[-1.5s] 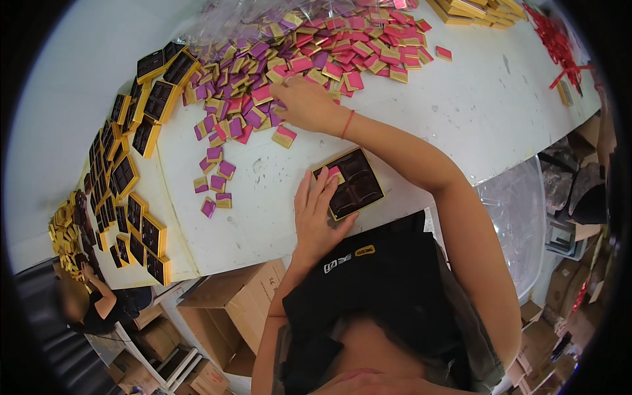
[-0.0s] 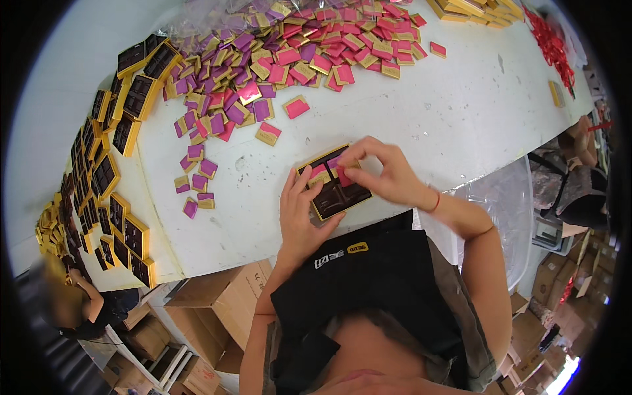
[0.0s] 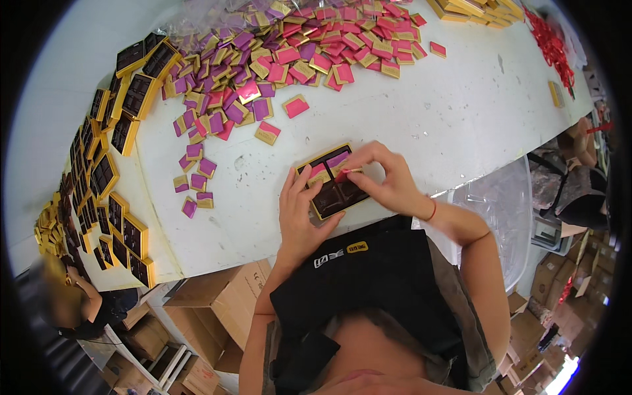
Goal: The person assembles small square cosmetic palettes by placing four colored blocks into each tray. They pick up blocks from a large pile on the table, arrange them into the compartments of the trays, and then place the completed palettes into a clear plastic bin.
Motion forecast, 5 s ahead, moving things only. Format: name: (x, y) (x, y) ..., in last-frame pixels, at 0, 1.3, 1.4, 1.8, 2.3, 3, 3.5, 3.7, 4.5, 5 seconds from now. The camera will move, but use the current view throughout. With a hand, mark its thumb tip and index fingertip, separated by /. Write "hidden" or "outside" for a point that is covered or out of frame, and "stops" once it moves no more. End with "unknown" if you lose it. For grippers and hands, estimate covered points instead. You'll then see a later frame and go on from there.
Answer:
gold square tray with dark compartments: (335, 182) (332, 183) (332, 181) (328, 179) (324, 177) (326, 180) (343, 185) (348, 187) outside (493, 4)
purple and gold block: (339, 162) (339, 162) (339, 162) (339, 162) (339, 162) (339, 162) (350, 171) (354, 174) hidden hidden
pink and gold block: (349, 173) (350, 188) (350, 188) (350, 188) (350, 188) (350, 188) (355, 198) (358, 199) hidden hidden
purple and gold block: hidden hidden (220, 119) (302, 198) (320, 193) (319, 198) (336, 197) (339, 199) hidden hidden
clear plastic lid: hidden hidden hidden hidden hidden (504, 211) (343, 185) (346, 188) outside (492, 0)
left hand: (338, 212)/(320, 184) (238, 118)/(228, 104) (231, 125)/(226, 109) (302, 192)/(302, 176) (314, 204)/(325, 187) (321, 219)/(287, 161) (332, 214)/(312, 154) (329, 216)/(318, 159) (330, 194)/(318, 172) (305, 175)/(298, 160)
right hand: (350, 176)/(348, 167) (360, 208)/(350, 174) (359, 207)/(349, 173) (358, 206)/(349, 173) (490, 206)/(501, 199) (481, 204)/(519, 195) (369, 211)/(322, 182) (373, 214)/(335, 183) outside outside

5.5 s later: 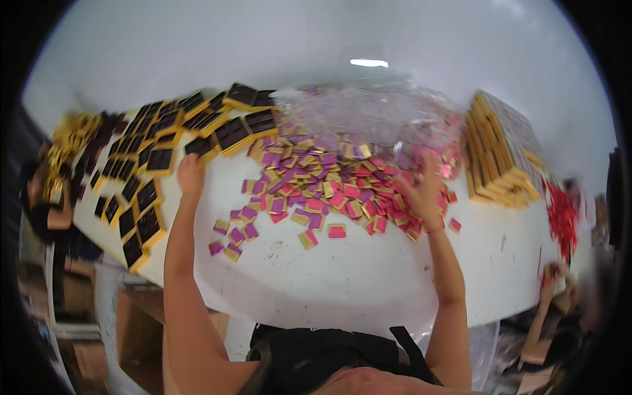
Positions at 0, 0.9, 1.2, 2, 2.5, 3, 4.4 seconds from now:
gold square tray with dark compartments: (201, 149) (322, 278) (322, 278) (322, 278) (321, 280) (320, 283) (330, 279)
pink and gold block: hidden hidden (388, 218) (314, 268) (316, 270) stops
purple and gold block: hidden hidden hidden hidden hidden (305, 231) (344, 268)
left hand: (199, 168)/(194, 159) outside outside outside (294, 206)/(288, 190) (303, 222)/(300, 220) (335, 304)/(342, 271)
right hand: (401, 178)/(425, 153) (383, 230)/(394, 215) (387, 219)/(387, 211) (318, 268)/(320, 262) (323, 274)/(321, 263) (329, 271)/(332, 245) (383, 230)/(385, 222)

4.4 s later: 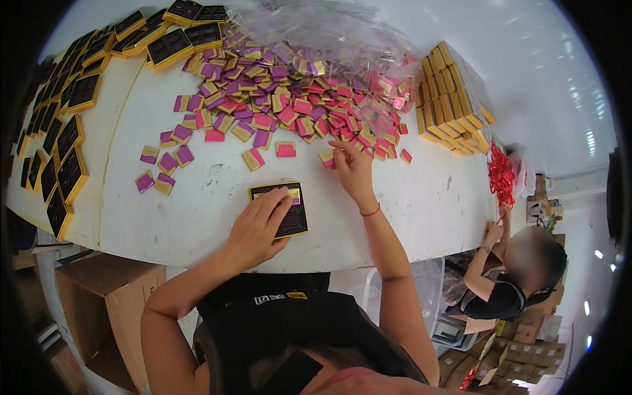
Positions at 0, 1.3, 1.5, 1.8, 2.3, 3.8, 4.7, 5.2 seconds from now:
gold square tray with dark compartments: (278, 209) (279, 214) (278, 213) (278, 215) (276, 217) (284, 215) (282, 219) (299, 216)
pink and gold block: (265, 203) (265, 203) (265, 203) (265, 203) (265, 203) (265, 203) (272, 207) (294, 199)
purple and gold block: (291, 197) (291, 202) (291, 202) (291, 202) (291, 202) (291, 202) (296, 209) (311, 207)
pink and gold block: (329, 159) (293, 226) (293, 226) (293, 226) (293, 226) (293, 226) (296, 231) (302, 231)
purple and gold block: hidden hidden (316, 113) (317, 119) (322, 138) (271, 228) (271, 230) (283, 222)
clear plastic lid: hidden hidden hidden hidden hidden (375, 114) (283, 219) (300, 215)
left hand: (284, 241)/(289, 200) (278, 244)/(290, 224) (280, 243)/(284, 224) (273, 236)/(275, 223) (265, 240)/(266, 232) (272, 242)/(272, 189) (272, 248)/(270, 181) (269, 249)/(274, 196)
right hand: (330, 155)/(331, 146) (311, 133)/(311, 124) (316, 119)/(319, 108) (310, 127)/(317, 113) (314, 142)/(319, 133) (360, 126)/(379, 98) (285, 205)/(275, 185) (308, 244)/(307, 202)

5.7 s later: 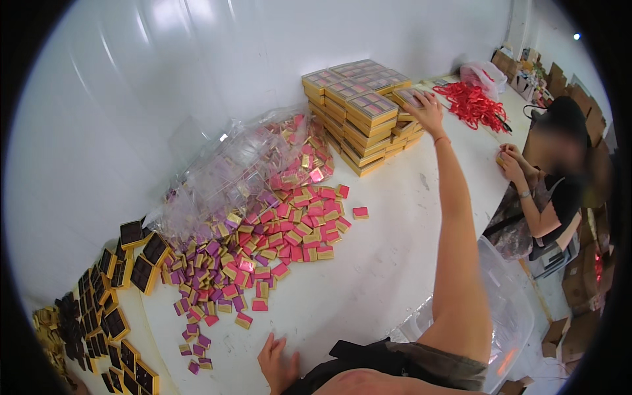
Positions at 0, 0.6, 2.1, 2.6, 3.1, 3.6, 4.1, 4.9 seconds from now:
gold square tray with dark compartments: (413, 98) (408, 118) hidden hidden hidden hidden hidden hidden
purple and gold block: hidden hidden hidden hidden hidden hidden (237, 299) (274, 315)
left hand: (296, 355)/(283, 341) (250, 343)/(240, 332) (293, 362)/(262, 326) (295, 361)/(271, 332) (293, 358)/(276, 336) stops
right hand: (411, 103)/(420, 88) (413, 118)/(405, 109) (285, 342)/(271, 330) (307, 363)/(275, 330) (307, 355)/(280, 332) (308, 351)/(290, 338) (246, 304)/(244, 294) (281, 309)/(271, 304)

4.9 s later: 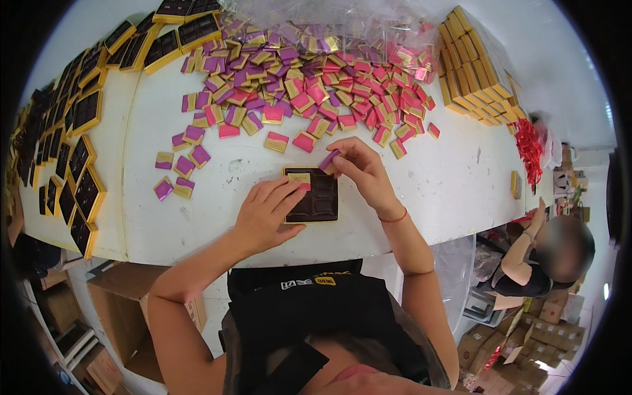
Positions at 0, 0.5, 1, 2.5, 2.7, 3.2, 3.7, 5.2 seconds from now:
purple and gold block: (331, 162) (323, 180) (327, 183) stops
left hand: (297, 225)/(305, 191) (299, 226)/(304, 192) (297, 227)/(303, 194) (296, 226)/(305, 194) (298, 225)/(307, 194) (300, 227)/(309, 195) (298, 227)/(308, 194) (302, 227)/(295, 169)
right hand: (334, 160)/(325, 149) (329, 185)/(321, 173) (347, 186)/(349, 164) (387, 114)/(386, 102) (338, 101)/(334, 87) (344, 108)/(342, 105) (344, 103)/(349, 85) (314, 220)/(301, 207)

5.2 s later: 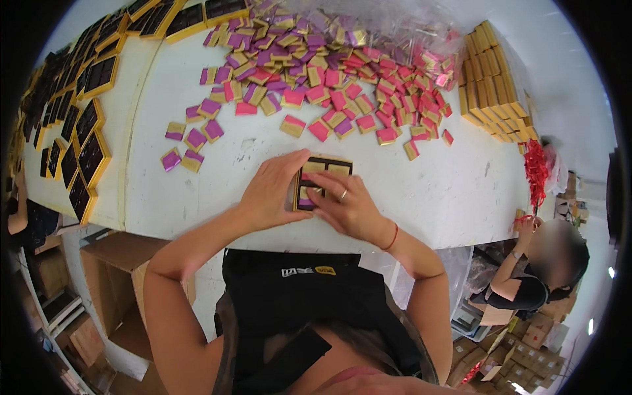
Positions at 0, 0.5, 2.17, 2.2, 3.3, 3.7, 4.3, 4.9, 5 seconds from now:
gold square tray with dark compartments: (322, 185) (322, 182) (311, 189) (314, 189) (493, 40) hidden hidden hidden hidden
gold square tray with dark compartments: hidden hidden hidden hidden (138, 166) (138, 166) (162, 177) (298, 209) (301, 210)
gold square tray with dark compartments: hidden hidden hidden hidden hidden (100, 183) (118, 192) stops
clear plastic lid: hidden hidden (312, 188) (314, 188) (495, 39) hidden hidden hidden hidden
pink and gold block: (292, 125) (292, 125) (292, 125) (292, 125) (292, 125) (292, 125) (292, 128) (310, 195) (312, 200)
left hand: (305, 216)/(307, 155) (305, 211)/(302, 151) (301, 213)/(298, 151) (301, 214)/(300, 153) (253, 191)/(246, 175) (131, 174)/(99, 165) (181, 201)/(161, 203) (302, 240)/(285, 233) (304, 239)/(287, 233)
right hand: (319, 210)/(309, 195) (389, 19)/outside (291, 217)/(310, 157) (291, 216)/(309, 158) (504, 43)/(514, 55) (442, 50)/(452, 32) (295, 134)/(294, 120) (321, 195)/(314, 187) (324, 201)/(318, 192)

